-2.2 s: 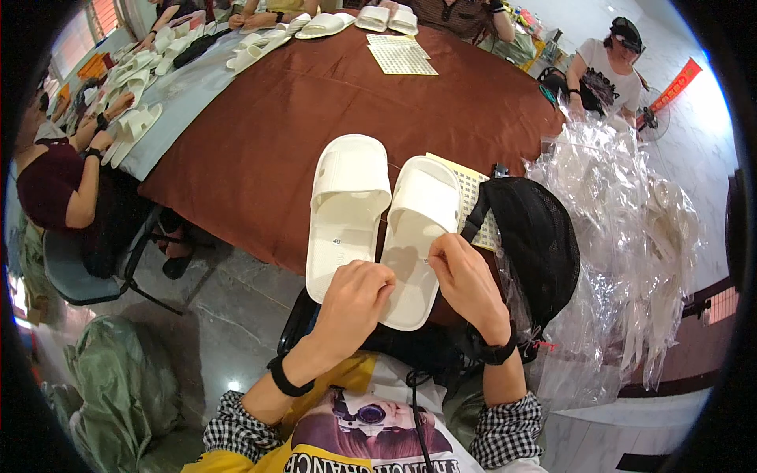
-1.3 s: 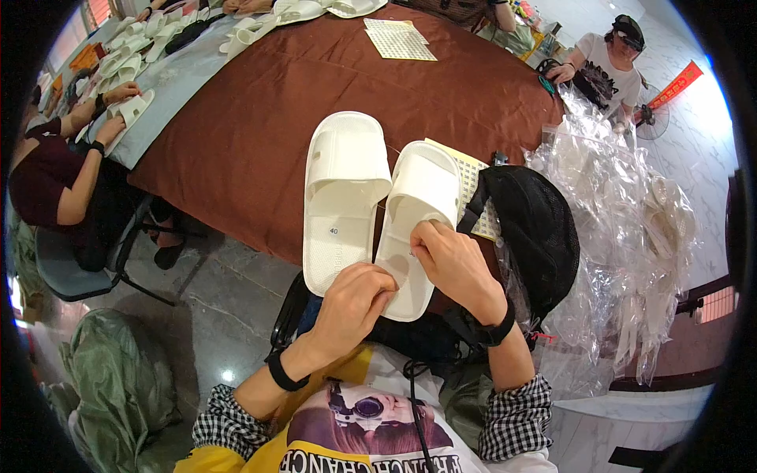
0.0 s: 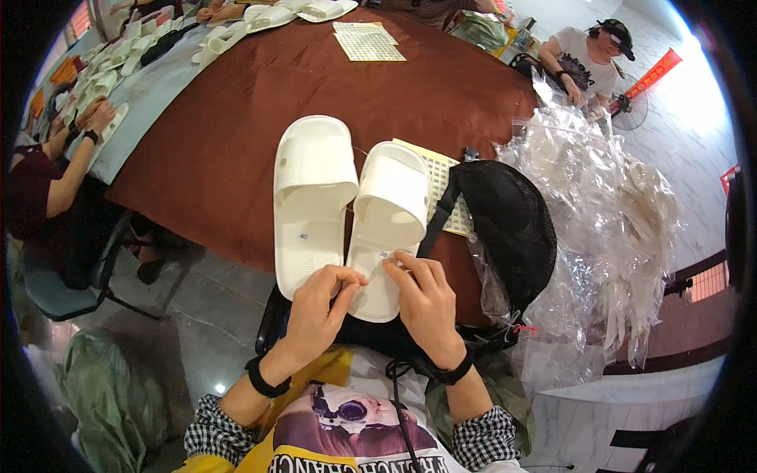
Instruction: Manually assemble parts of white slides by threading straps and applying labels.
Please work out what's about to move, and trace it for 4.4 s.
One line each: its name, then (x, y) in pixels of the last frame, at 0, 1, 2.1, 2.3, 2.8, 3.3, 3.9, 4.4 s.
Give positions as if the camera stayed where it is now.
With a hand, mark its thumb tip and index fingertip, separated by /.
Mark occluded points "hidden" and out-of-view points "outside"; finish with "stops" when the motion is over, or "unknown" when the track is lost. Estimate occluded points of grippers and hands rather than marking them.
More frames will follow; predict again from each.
small round size sticker: hidden (428, 264) (471, 241) (468, 242) (471, 239) (476, 259) (476, 260) hidden
right hand: (404, 286)/(391, 260) (432, 268)/(438, 264) (477, 243)/(481, 245) (474, 242)/(481, 244) (473, 241)/(478, 234) (484, 257)/(490, 255) (483, 255)/(484, 252) (424, 218)/(434, 188)

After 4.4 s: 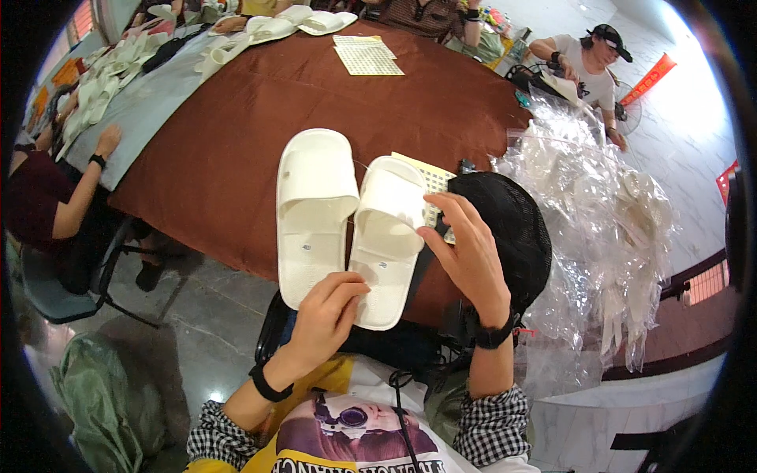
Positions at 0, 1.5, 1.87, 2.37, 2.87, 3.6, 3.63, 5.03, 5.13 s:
pair of white slides: (351, 227) (299, 182) (259, 123) (133, 83) stops
left hand: (353, 300)/(363, 289) (347, 300)/(331, 244) (247, 235)/(238, 184) (258, 183)/(258, 156) (283, 198)/(285, 163) (340, 221)/(349, 188) stops
right hand: (425, 230)/(434, 202) (390, 217)/(391, 186) (407, 219)/(410, 201) (401, 221)/(402, 203) (546, 280)/(550, 245) (558, 197)/(556, 189) (561, 194)/(559, 183) (563, 190)/(565, 186) (562, 188)/(570, 189)

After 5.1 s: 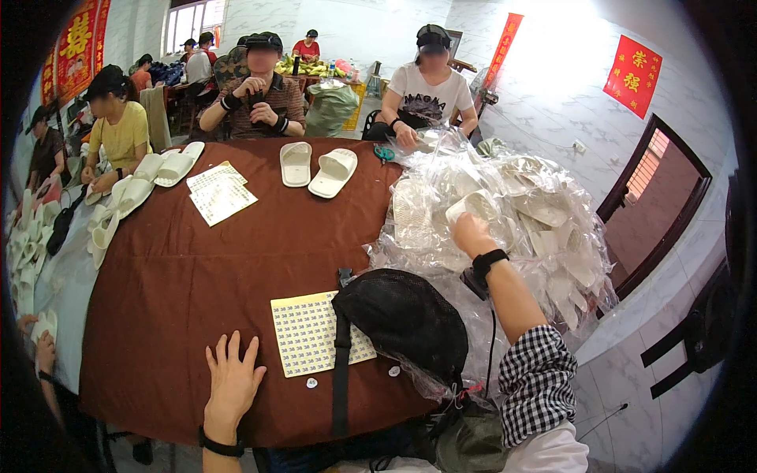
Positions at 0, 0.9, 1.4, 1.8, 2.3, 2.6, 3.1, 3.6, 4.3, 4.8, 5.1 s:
white slide: (471, 209) (376, 231) (258, 369) (249, 407) (239, 387) (207, 371) (216, 370) (219, 378) stops
white slide: hidden (416, 200) (251, 289) (251, 289) (266, 277) (291, 313) stops
clear plastic bag: (468, 193) (405, 192) (236, 280) (270, 317) (294, 192) (455, 157) (538, 268) (515, 344) (508, 344) (496, 338) (495, 326)
left hand: (263, 372)/(253, 342) (275, 355)/(265, 328) (248, 372)/(226, 316) (239, 422)/(238, 357) (226, 401)/(194, 344) (197, 390)/(177, 349) (199, 389)/(184, 355) (349, 412)/(363, 381) (453, 353)/(465, 334) (451, 325)/(456, 322) (460, 309)/(464, 306)
right hand: (452, 226)/(461, 222) (385, 275)/(385, 236) (302, 325)/(300, 315) (295, 253)/(307, 239) (379, 118)/(384, 119) (571, 122)/(579, 108) (584, 346)/(580, 342) (595, 349)/(602, 337) (543, 362)/(538, 349) (469, 333)/(467, 305) (439, 306)/(434, 284)

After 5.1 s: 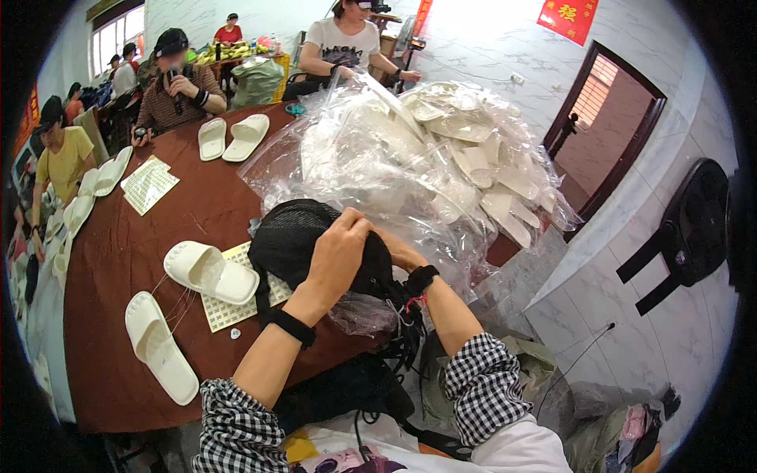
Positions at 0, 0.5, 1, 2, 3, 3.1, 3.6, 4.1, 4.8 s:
white slide: (160, 346) (160, 346) (158, 348) (186, 341) (164, 353) (164, 352) (153, 347) stops
white slide: (211, 272) (211, 272) (207, 274) (225, 291) (199, 309) (200, 309) (190, 317) stops
clear plastic bag: (420, 248) (381, 218) stops
yellow sheet of size stickers: (240, 296) (240, 296) (240, 296) (240, 296) (240, 296) (240, 280) (243, 287) (241, 292) (233, 296)
left hand: (368, 232)/(372, 228) (352, 282)/(358, 259) (151, 336)/(140, 312) (196, 313)/(173, 281) (176, 309)/(169, 280) (178, 311)/(170, 281) (217, 265)/(214, 249) (215, 269)/(214, 260) (199, 264)/(202, 249)
right hand: (357, 238)/(350, 217) (393, 246)/(385, 227) (240, 319)/(230, 306) (254, 331)/(250, 287) (244, 252)/(237, 247) (237, 244)/(232, 240) (242, 249)/(241, 243) (243, 255)/(239, 251) (216, 273)/(211, 261)

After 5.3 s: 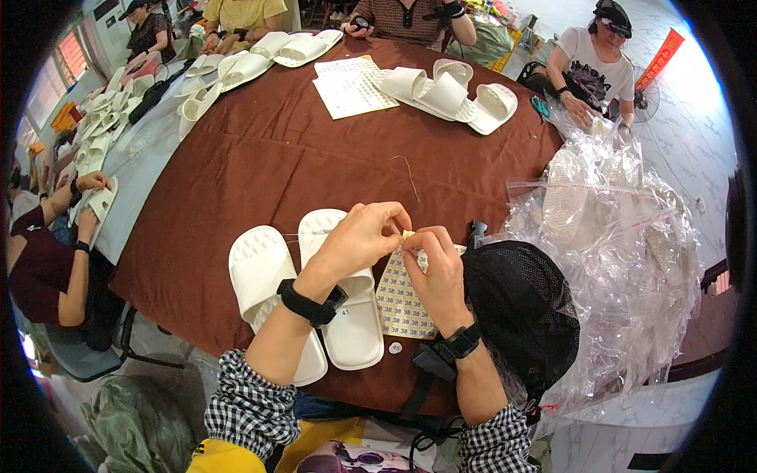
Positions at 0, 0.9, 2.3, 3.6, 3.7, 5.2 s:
yellow sheet of size stickers: (408, 293) (408, 292) (425, 278) stops
left hand: (399, 239)/(402, 231) (400, 250)/(409, 234) (348, 351)/(333, 298) (352, 355)/(327, 298) (352, 355)/(328, 298) (353, 332)/(340, 292)
right hand: (405, 253)/(411, 241) (408, 252)/(417, 246) (358, 306)/(356, 298) (360, 305)/(360, 301) (360, 305)/(360, 301) (375, 320)/(355, 293)

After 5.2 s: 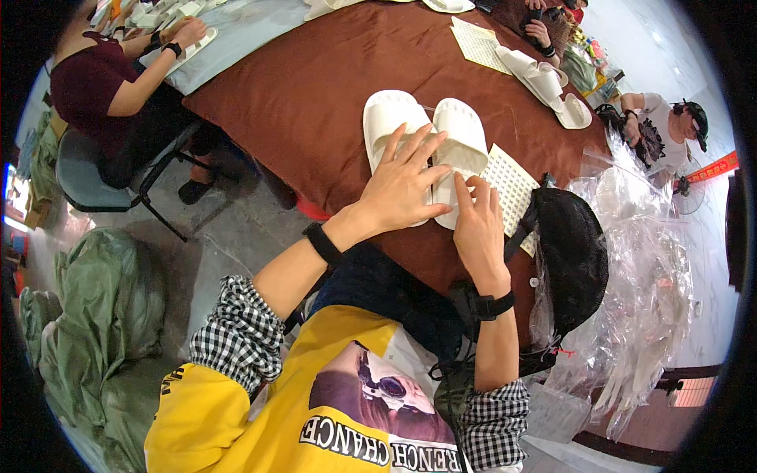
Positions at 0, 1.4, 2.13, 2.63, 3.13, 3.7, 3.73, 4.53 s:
white slide: (396, 144) (400, 146) (402, 137) (398, 126) (379, 126) (366, 126) (364, 124) (295, 40)
white slide: (459, 156) (459, 163) (460, 159) (449, 158) (438, 154) (423, 151) (420, 149) (331, 45)
left hand: (445, 210)/(451, 170) (407, 216)/(414, 176) (421, 213)/(446, 180) (407, 208)/(435, 194) (406, 220)/(420, 190) (411, 208)/(412, 170) (407, 207)/(409, 168) (311, 85)/(312, 62)
right hand: (465, 209)/(461, 177) (451, 231)/(459, 206) (472, 231)/(466, 203) (471, 235)/(456, 212) (454, 239)/(434, 207) (443, 243)/(446, 213) (443, 243)/(446, 214) (436, 242)/(441, 212)

